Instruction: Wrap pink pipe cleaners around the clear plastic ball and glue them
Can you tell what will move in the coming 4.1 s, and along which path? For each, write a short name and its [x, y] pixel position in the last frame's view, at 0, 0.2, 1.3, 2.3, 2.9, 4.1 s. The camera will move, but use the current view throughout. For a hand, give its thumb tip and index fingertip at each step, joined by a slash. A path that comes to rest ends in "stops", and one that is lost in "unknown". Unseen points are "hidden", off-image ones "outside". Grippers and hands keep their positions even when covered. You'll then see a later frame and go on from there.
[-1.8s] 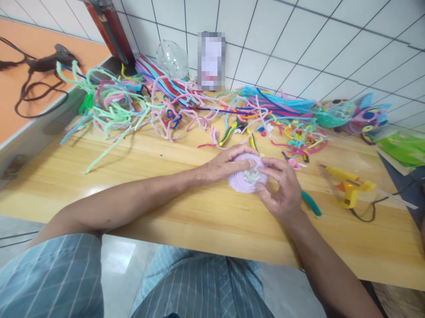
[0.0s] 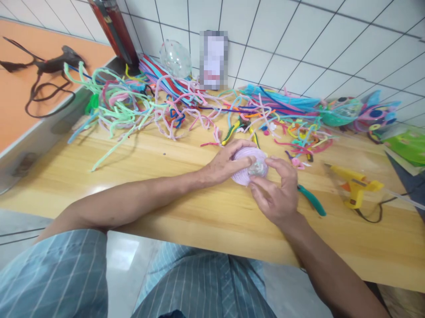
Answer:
left hand: [254, 160]/[256, 149] [255, 160]/[256, 150] [257, 165]/[258, 153] [257, 172]/[261, 156] [257, 174]/[263, 157] [258, 186]/[266, 155]
right hand: [253, 183]/[248, 179] [251, 183]/[244, 180] [345, 197]/[354, 209] [264, 190]/[265, 172] [259, 187]/[261, 172] [258, 185]/[261, 172]

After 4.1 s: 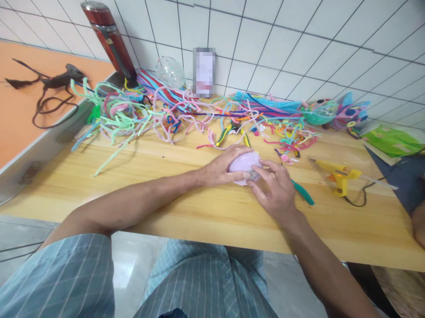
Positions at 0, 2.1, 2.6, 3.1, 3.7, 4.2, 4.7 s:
clear plastic ball wrapped in pale pink pipe cleaners: [244, 168] [246, 165] [244, 158] stops
yellow hot glue gun: [339, 171] [347, 157] [297, 167] [291, 169] stops
left hand: [250, 180]/[256, 152] [250, 175]/[252, 150] [248, 166]/[247, 142] stops
right hand: [250, 180]/[252, 166] [324, 163]/[320, 163] [282, 173]/[280, 171] [277, 175]/[277, 179] stops

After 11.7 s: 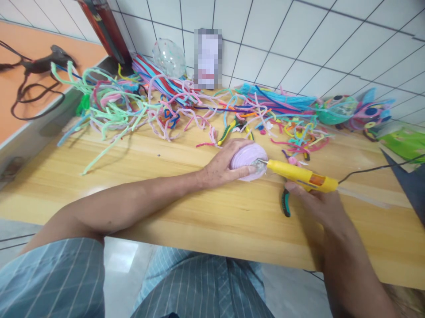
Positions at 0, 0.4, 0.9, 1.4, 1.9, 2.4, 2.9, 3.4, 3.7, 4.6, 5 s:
yellow hot glue gun: [301, 175] [303, 174] [303, 174] [312, 175] [383, 160] [368, 166] [354, 171] stops
left hand: [254, 172]/[254, 144] [254, 173]/[255, 144] [254, 173]/[255, 144] [254, 172]/[255, 144] [254, 172]/[254, 144] [254, 171]/[253, 143] [252, 165]/[250, 141] [251, 163]/[247, 140] [248, 163]/[247, 141] [241, 161]/[243, 155] [241, 161]/[244, 157]
right hand: [282, 184]/[285, 185] [283, 183]/[284, 182] [285, 183]/[286, 183] [293, 184]/[295, 183] [358, 163]/[353, 168] unknown

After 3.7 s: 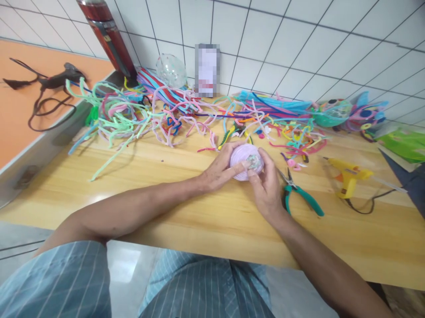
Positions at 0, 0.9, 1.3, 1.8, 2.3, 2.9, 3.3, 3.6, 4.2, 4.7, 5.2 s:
left hand: [247, 166]/[246, 145] [240, 164]/[242, 159] [241, 165]/[243, 161] [238, 163]/[245, 159] [238, 162]/[245, 159] [238, 162]/[245, 160] [238, 161]/[245, 160] [234, 165]/[245, 160] stops

